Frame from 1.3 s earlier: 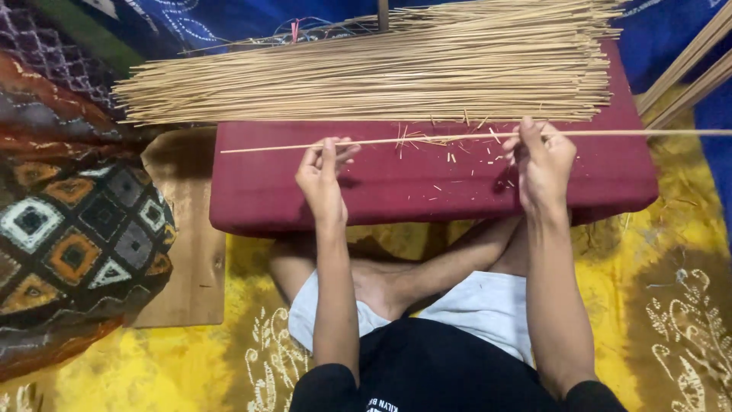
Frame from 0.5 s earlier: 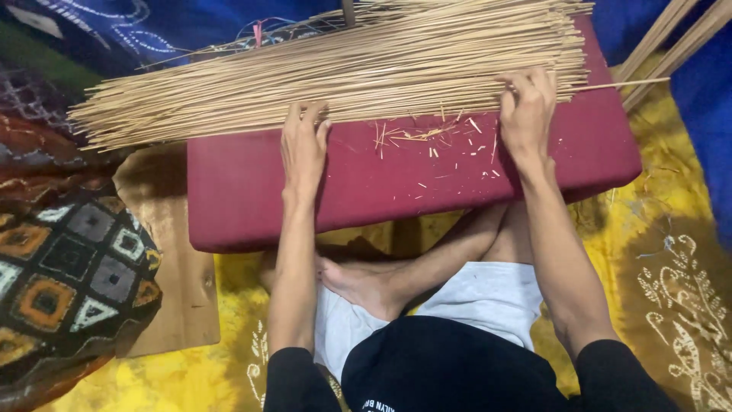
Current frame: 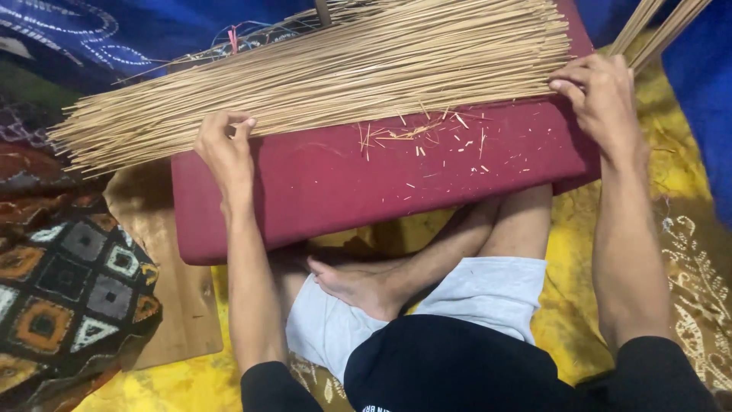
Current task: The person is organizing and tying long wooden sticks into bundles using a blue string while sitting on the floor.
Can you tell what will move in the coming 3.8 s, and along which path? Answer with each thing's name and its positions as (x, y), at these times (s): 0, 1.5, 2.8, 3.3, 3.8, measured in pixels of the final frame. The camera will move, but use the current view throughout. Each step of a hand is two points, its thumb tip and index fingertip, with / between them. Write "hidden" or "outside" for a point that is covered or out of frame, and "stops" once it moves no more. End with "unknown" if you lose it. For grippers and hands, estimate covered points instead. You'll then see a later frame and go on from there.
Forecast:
small heap of wood scraps: (412, 136) (412, 136) (396, 146) (428, 141) (428, 141)
left hand: (250, 122)/(248, 120) (360, 123)/(367, 108) (334, 133)/(353, 111) (306, 150)/(305, 132) (300, 157)/(309, 138)
right hand: (558, 81)/(556, 79) (418, 122)/(429, 104) (412, 105)/(409, 101) (351, 164)/(351, 148) (330, 140)/(327, 127)

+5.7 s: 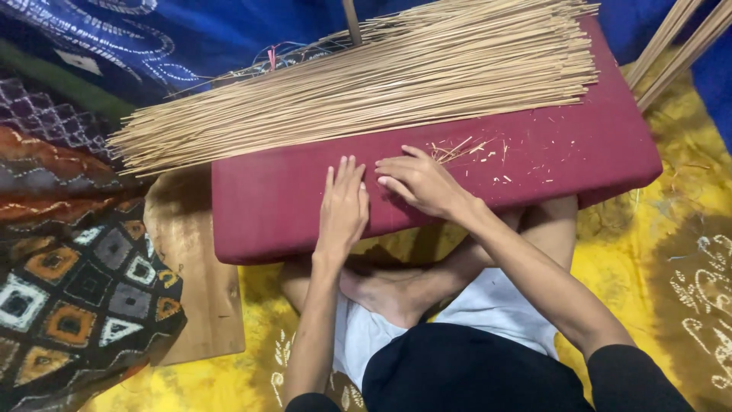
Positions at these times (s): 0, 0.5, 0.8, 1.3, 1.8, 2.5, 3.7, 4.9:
small heap of wood scraps: (455, 154) (458, 155) (438, 159) (440, 166) stops
left hand: (359, 186)/(362, 167) (348, 179)/(347, 157) (392, 175)/(404, 157) (414, 127)/(396, 92) (416, 106)/(386, 90) (419, 113)/(390, 86) stops
right hand: (385, 178)/(381, 167) (401, 165)/(397, 161) (499, 141)/(498, 130) (521, 126)/(550, 120) (527, 129)/(536, 108) (531, 109)/(542, 96) (527, 79)/(528, 94) (490, 144)/(491, 128)

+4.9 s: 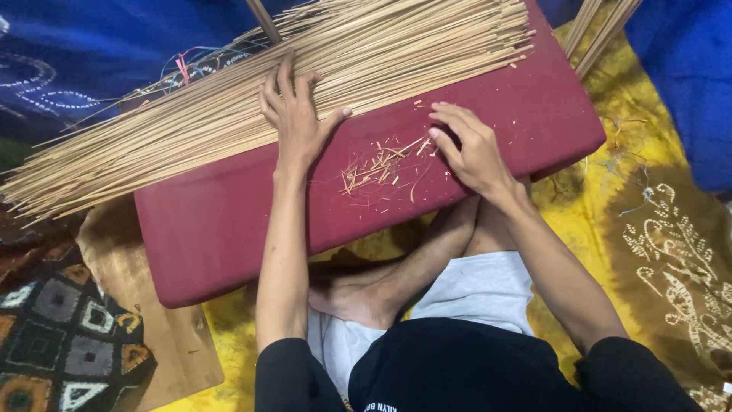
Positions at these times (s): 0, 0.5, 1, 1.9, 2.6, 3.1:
right hand: (434, 132)/(433, 114) (404, 135)/(413, 105) (446, 127)/(436, 109) (488, 86)/(497, 78) (516, 79)/(525, 75) (517, 71)/(516, 75)

